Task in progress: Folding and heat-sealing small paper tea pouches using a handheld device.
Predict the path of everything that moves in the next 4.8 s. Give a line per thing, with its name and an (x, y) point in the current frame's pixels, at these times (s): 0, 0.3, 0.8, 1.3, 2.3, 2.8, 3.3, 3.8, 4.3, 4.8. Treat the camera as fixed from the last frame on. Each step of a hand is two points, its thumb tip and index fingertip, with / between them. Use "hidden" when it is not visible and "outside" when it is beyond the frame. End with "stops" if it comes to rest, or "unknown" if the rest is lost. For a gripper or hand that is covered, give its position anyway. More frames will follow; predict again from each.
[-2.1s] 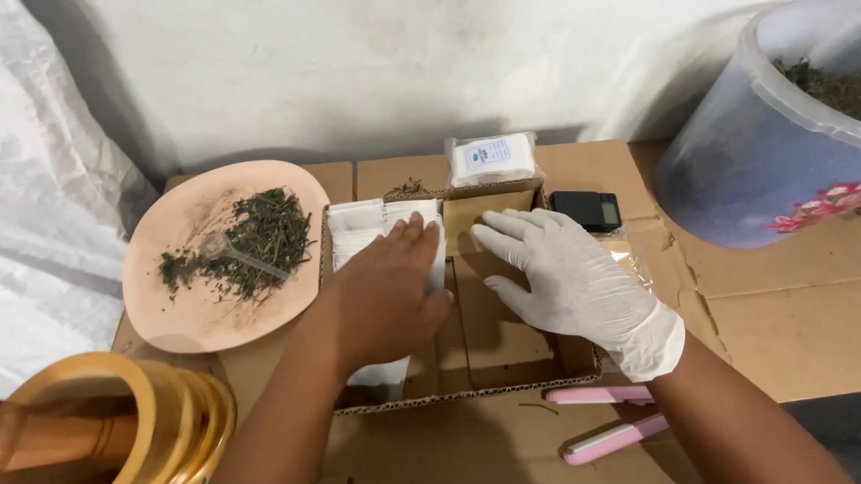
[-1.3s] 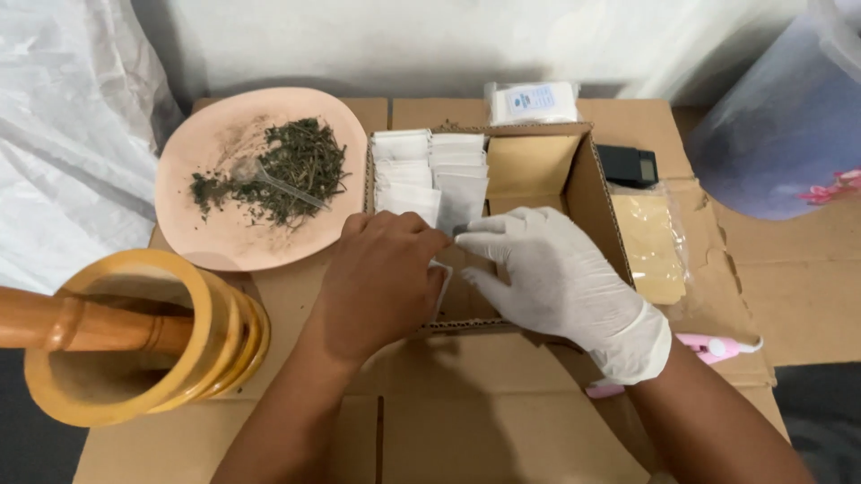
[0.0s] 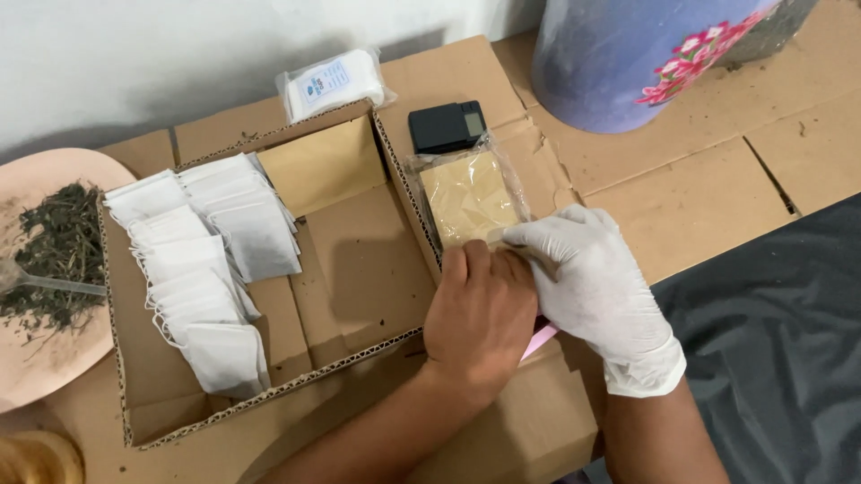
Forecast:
brown paper pouch: hidden hidden hidden hidden (504, 245) (518, 220) (519, 214) (433, 250) (245, 297) (242, 249)
left hand: (499, 273)/(496, 283) (493, 280)/(490, 284) (502, 288)/(499, 302) (498, 272)/(499, 278) (498, 269)/(493, 221) (505, 305)/(491, 196) (510, 301)/(478, 188) (449, 310)/(373, 183) (293, 321)/(102, 253) (308, 347)/(131, 154)
right hand: (527, 251)/(501, 242) (518, 260)/(497, 256) (535, 254)/(504, 244) (532, 250)/(502, 225) (552, 230)/(540, 213) (587, 210)/(579, 198) (590, 212)/(586, 197) (506, 232)/(497, 223) (291, 250)/(271, 236) (300, 226)/(289, 232)

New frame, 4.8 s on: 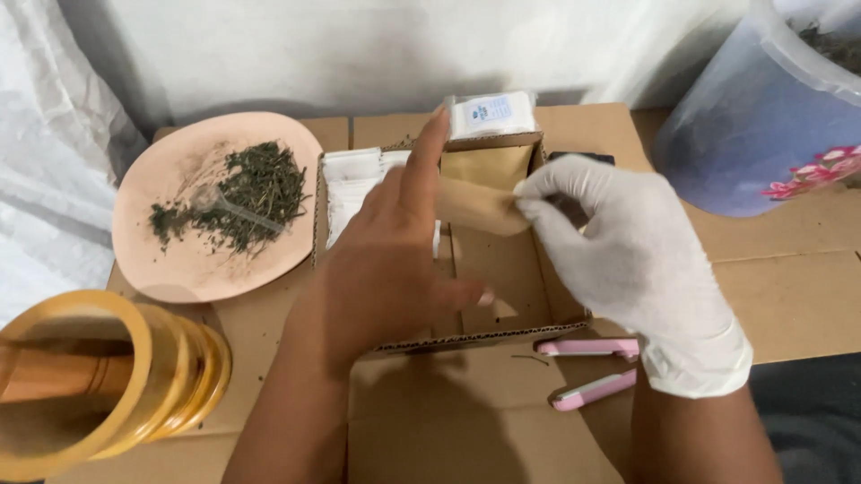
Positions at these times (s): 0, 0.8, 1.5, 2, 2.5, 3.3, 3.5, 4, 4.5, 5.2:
brown paper pouch: (478, 207) (462, 226) (451, 245) (462, 231) (459, 244) (474, 259) (467, 259) (463, 245) (473, 259) (483, 248)
left hand: (489, 301)/(439, 116) (464, 243)/(454, 214) (444, 259)/(453, 234) (499, 268)/(414, 169) (501, 270)/(428, 183) (512, 279)/(455, 185) (511, 282)/(457, 184) (446, 257)/(465, 207) (446, 248)/(463, 228) (452, 250)/(482, 230)
right hand: (530, 202)/(517, 204) (500, 233)/(480, 201) (483, 234)/(469, 220) (495, 214)/(480, 202) (478, 236)/(464, 218) (472, 236)/(449, 232) (467, 250)/(451, 252) (470, 252)/(480, 259) (482, 239)/(474, 242) (479, 243)/(486, 253)

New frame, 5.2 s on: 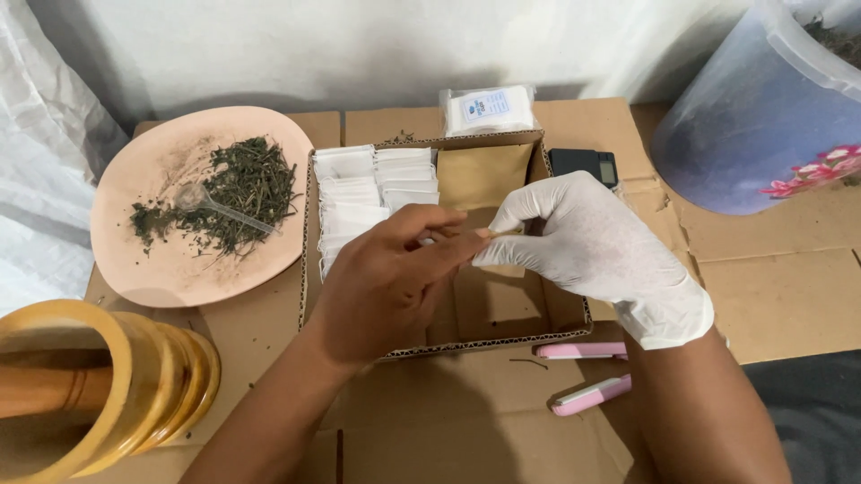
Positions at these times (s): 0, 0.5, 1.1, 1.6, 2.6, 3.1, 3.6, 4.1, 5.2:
brown paper pouch: (482, 253) (477, 247) (469, 247) (450, 261) (450, 269) (458, 273) (460, 270) (459, 261) (458, 248)
left hand: (449, 254)/(481, 234) (456, 256)/(455, 244) (447, 251)/(454, 250) (443, 314)/(456, 213) (446, 327)/(453, 225) (454, 356)/(448, 227) (456, 349)/(455, 224) (462, 326)/(455, 218) (447, 306)/(438, 192)
right hand: (477, 247)/(484, 257) (470, 249)/(472, 251) (474, 282)/(462, 262) (496, 255)/(477, 265) (513, 295)/(524, 289) (525, 281)/(523, 290) (510, 301)/(467, 321) (478, 312)/(516, 295) (475, 250)/(509, 263)

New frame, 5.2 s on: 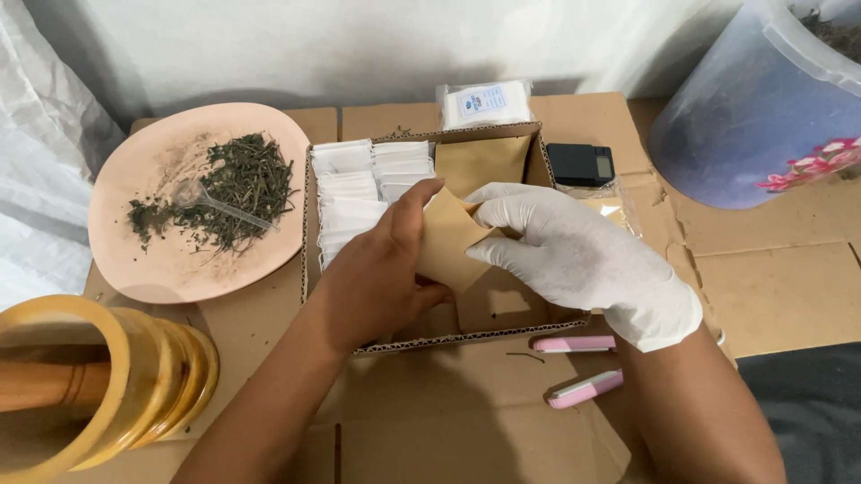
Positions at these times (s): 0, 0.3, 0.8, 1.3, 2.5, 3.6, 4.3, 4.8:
brown paper pouch: (453, 242) (454, 245) (455, 226) (457, 219) (452, 219) (448, 220) stops
left hand: (444, 300)/(434, 186) (452, 294)/(440, 189) (463, 300)/(422, 166) (446, 260)/(401, 172) (451, 282)/(405, 187) (459, 272)/(398, 185) (469, 262)/(405, 173) (477, 273)/(411, 180)
right hand: (470, 243)/(505, 256) (470, 254)/(521, 252) (464, 237)/(496, 258) (478, 243)/(477, 269) (448, 242)/(481, 267) (464, 226)/(486, 243) (447, 234)/(463, 263) (455, 238)/(500, 266)

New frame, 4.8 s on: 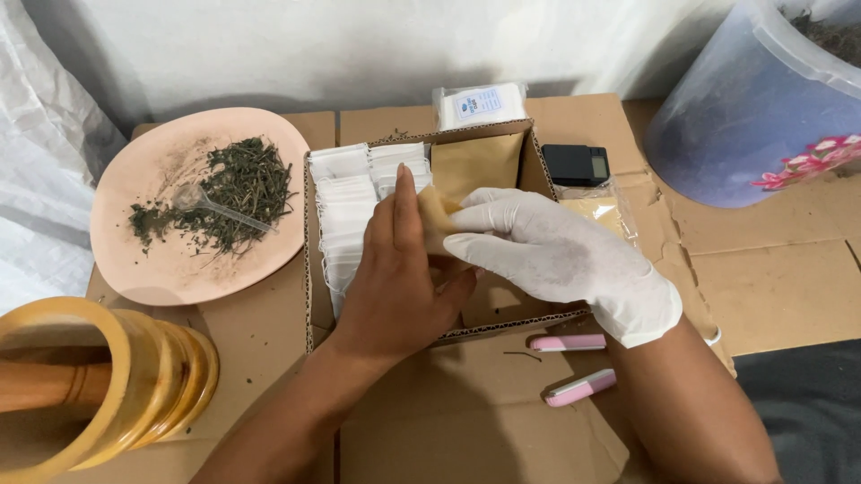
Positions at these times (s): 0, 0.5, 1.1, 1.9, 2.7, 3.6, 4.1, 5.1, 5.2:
brown paper pouch: (437, 222) (447, 251) (437, 251) (446, 241) (444, 247) (457, 242) (454, 248) (437, 250) (438, 248)
left hand: (472, 272)/(405, 181) (465, 301)/(456, 228) (435, 287)/(412, 282) (436, 283)/(417, 274) (451, 259)/(439, 250) (434, 252)/(434, 198) (418, 241)/(410, 201) (399, 244)/(392, 226) (401, 244)/(394, 227)
right hand: (448, 237)/(493, 264) (470, 253)/(515, 267) (447, 243)/(502, 257) (451, 227)/(496, 254) (461, 253)/(439, 244) (471, 247)/(457, 246) (476, 241)/(462, 246) (472, 231)/(444, 219) (470, 230)/(445, 220)

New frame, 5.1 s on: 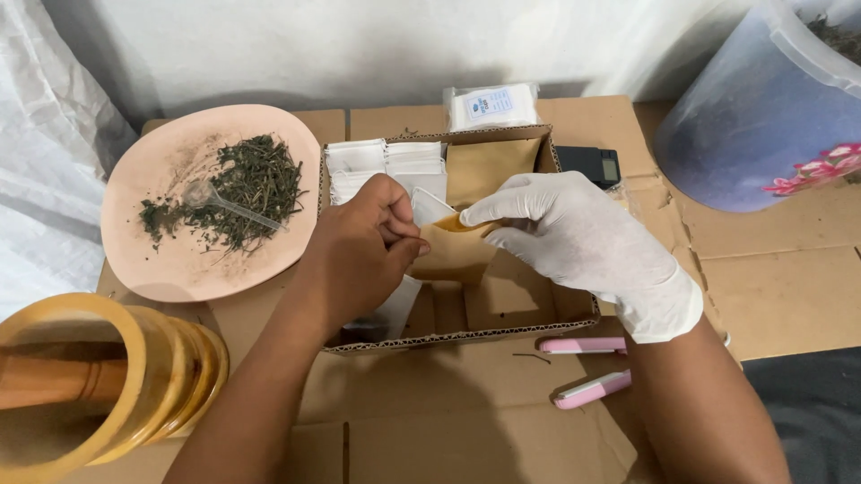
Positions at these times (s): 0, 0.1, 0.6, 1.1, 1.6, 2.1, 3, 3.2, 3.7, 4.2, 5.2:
brown paper pouch: (451, 251) (452, 250) (449, 253) (453, 257) (455, 244) (437, 243) (428, 270) (416, 267) (439, 267) (459, 257) (458, 247)
white filled tea bag: (428, 211) (428, 211) (428, 211) (428, 211) (428, 211) (428, 211) (428, 211) (428, 211) (407, 209) (468, 193) (472, 199)
left hand: (412, 245)/(405, 227) (414, 245)/(408, 228) (420, 248)/(414, 231) (423, 258)/(419, 234) (408, 249)/(413, 231) (389, 243)/(389, 222) (384, 258)/(399, 268) (370, 262)/(381, 272) (401, 261)/(411, 252) (420, 253)/(434, 232) (425, 250)/(429, 219)
right hand: (487, 233)/(459, 221) (484, 232)/(460, 221) (468, 239)/(452, 229) (480, 237)/(464, 235) (495, 224)/(476, 218) (486, 219)/(470, 198) (495, 226)/(484, 217) (457, 238)/(457, 219) (456, 207)/(439, 196) (526, 184)/(507, 166) (495, 201)/(481, 203)

